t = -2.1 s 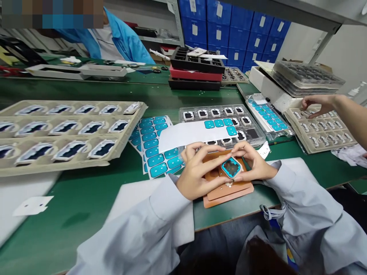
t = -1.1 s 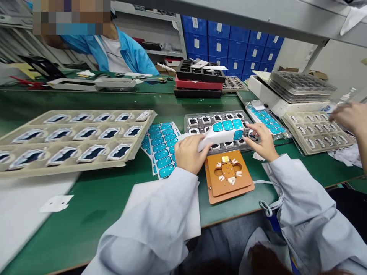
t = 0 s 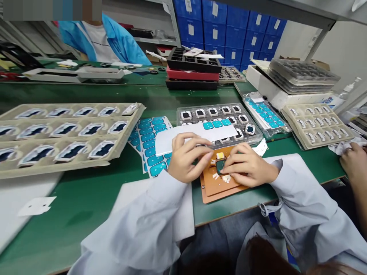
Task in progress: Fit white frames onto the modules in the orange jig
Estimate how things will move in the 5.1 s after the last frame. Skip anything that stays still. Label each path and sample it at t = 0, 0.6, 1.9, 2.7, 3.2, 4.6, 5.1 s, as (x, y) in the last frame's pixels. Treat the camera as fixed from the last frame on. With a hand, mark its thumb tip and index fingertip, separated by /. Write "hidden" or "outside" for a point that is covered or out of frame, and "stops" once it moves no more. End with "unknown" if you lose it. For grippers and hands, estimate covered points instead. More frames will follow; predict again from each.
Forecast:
white square frame: (239, 134) (239, 134) (230, 158) (223, 166) (223, 166) (249, 133) (245, 133)
teal adhesive film piece: (221, 166) (224, 167) (225, 171) (223, 167) (223, 166) (249, 133) (245, 133)
teal adhesive film piece: (227, 122) (227, 122) (227, 122) (227, 122) (227, 122) (217, 123) (223, 135)
teal adhesive film piece: (217, 124) (217, 124) (217, 124) (217, 124) (217, 124) (208, 122) (213, 121)
teal adhesive film piece: (208, 125) (208, 125) (208, 125) (208, 125) (208, 125) (197, 123) (203, 121)
left hand: (210, 152)/(212, 154) (220, 183)/(227, 171) (222, 188)/(226, 174) (222, 177)/(217, 159) (224, 175)/(215, 164) (197, 138)/(186, 127) (209, 147)/(210, 132)
right hand: (230, 171)/(222, 175) (241, 140)/(237, 141) (235, 165)/(231, 157) (227, 177)/(225, 166) (227, 179)/(228, 169) (241, 135)/(239, 130) (227, 140)/(224, 127)

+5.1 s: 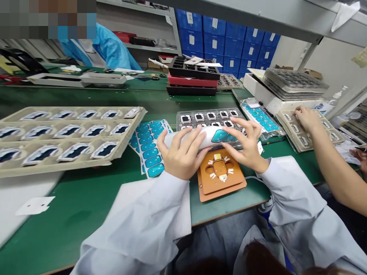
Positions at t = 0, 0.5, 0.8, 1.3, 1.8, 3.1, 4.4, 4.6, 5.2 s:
white sticker backing strip: (198, 137) (194, 131) (193, 135) (185, 136) stops
white square frame: hidden (222, 140) (222, 140) (222, 140) (222, 138) (229, 161) (220, 166) (220, 167) (225, 157)
teal adhesive film piece: (220, 136) (219, 157) (219, 167) (221, 167) (222, 166) (220, 170) (220, 167) (220, 167) (225, 157)
left hand: (207, 149)/(208, 134) (195, 140)/(186, 124) (198, 141)/(192, 128) (218, 181)/(222, 173) (221, 187)/(227, 173) (219, 186)/(223, 173) (220, 175)/(216, 159) (220, 176)/(214, 163) (207, 154)/(211, 137)
right hand: (223, 142)/(221, 129) (227, 159)/(220, 163) (226, 168)/(217, 171) (238, 144)/(231, 146) (234, 145)/(220, 144) (235, 170)/(236, 167) (225, 173)/(224, 168) (225, 174)/(225, 171) (226, 167)/(228, 150)

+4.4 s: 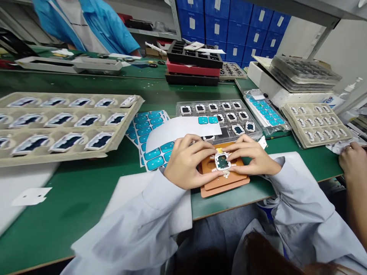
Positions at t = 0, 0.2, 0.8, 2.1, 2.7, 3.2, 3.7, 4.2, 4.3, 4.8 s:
white sticker backing strip: (183, 128) (183, 128) (183, 128) (194, 128) (201, 124) (197, 122) stops
white square frame: (222, 161) (222, 162) (228, 152) (237, 130) (231, 132) (225, 134) stops
white square frame: (209, 137) (209, 137) (209, 137) (209, 137) (209, 137) (209, 137) (209, 137) (205, 133) (209, 133) (226, 139)
teal adhesive film piece: (222, 162) (222, 162) (228, 152) (236, 130) (230, 132) (224, 133) (224, 133) (224, 133) (224, 133) hidden
teal adhesive film piece: (213, 119) (213, 119) (213, 119) (219, 119) (224, 129) (223, 151) (221, 158) (220, 163) stops
teal adhesive film piece: (203, 120) (203, 120) (203, 120) (210, 117) (228, 113) (225, 118) stops
left hand: (222, 171)/(218, 154) (222, 172)/(216, 157) (209, 148)/(213, 130) (202, 145)/(205, 131) (202, 144)/(207, 131) (198, 141)/(201, 132) (204, 145)/(211, 140) (206, 146)/(210, 137) (206, 146)/(211, 139) (217, 164)/(223, 144)
right hand: (228, 168)/(226, 163) (228, 170)/(228, 167) (229, 163)/(231, 145) (228, 130)/(224, 120) (229, 132)/(226, 135) (233, 150)/(230, 151) (228, 162)/(221, 169) (232, 166)/(225, 173) (233, 165)/(225, 173) (223, 154)/(226, 141)

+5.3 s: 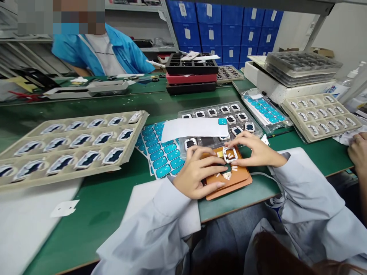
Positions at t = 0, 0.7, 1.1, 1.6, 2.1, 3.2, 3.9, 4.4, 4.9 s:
white sticker backing strip: (195, 128) (195, 128) (195, 128) (195, 128) (193, 129) (180, 120) (201, 129) (205, 130) (209, 131)
white square frame: (230, 154) (225, 163) (224, 163) (226, 163) (224, 158) (208, 135) (209, 147) (212, 153) (212, 156)
teal adhesive film piece: (224, 167) (225, 163) (224, 164) (226, 162) hidden (209, 135) (211, 146) (214, 152) (215, 154)
teal adhesive film piece: (222, 121) (222, 121) (222, 121) (222, 121) (222, 121) (184, 100) (219, 113) (225, 115) (231, 117)
left hand: (223, 181)/(228, 169) (224, 170)/(218, 153) (224, 171)/(219, 155) (224, 176)/(225, 156) (206, 144)/(207, 134) (189, 139)/(184, 124) (208, 155)/(207, 137) (210, 160)/(211, 140) (211, 162)/(211, 142)
right hand: (232, 163)/(228, 148) (229, 171)/(226, 161) (229, 172)/(226, 163) (229, 172)/(227, 160) (229, 156)/(227, 153) (211, 136)/(214, 133) (217, 144)/(214, 139) (218, 149)/(211, 144) (216, 157)/(211, 144)

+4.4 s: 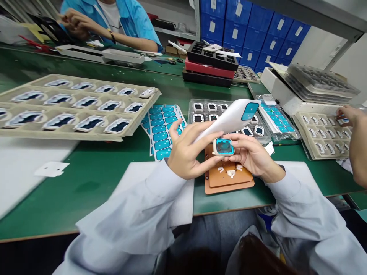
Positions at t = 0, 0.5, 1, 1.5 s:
white sticker backing strip: (225, 122) (229, 124) (192, 98) (223, 124)
white square frame: (224, 147) (225, 150) (215, 132) (219, 136)
teal adhesive film piece: (224, 147) (225, 150) (215, 132) hidden
teal adhesive film piece: (249, 112) (256, 114) (209, 73) (245, 120)
left hand: (219, 154)/(224, 134) (219, 156)/(225, 136) (193, 130)/(196, 110) (210, 143)/(218, 134)
right hand: (229, 145)/(222, 138) (228, 152)/(224, 138) (223, 133)/(213, 127) (240, 129)/(241, 114)

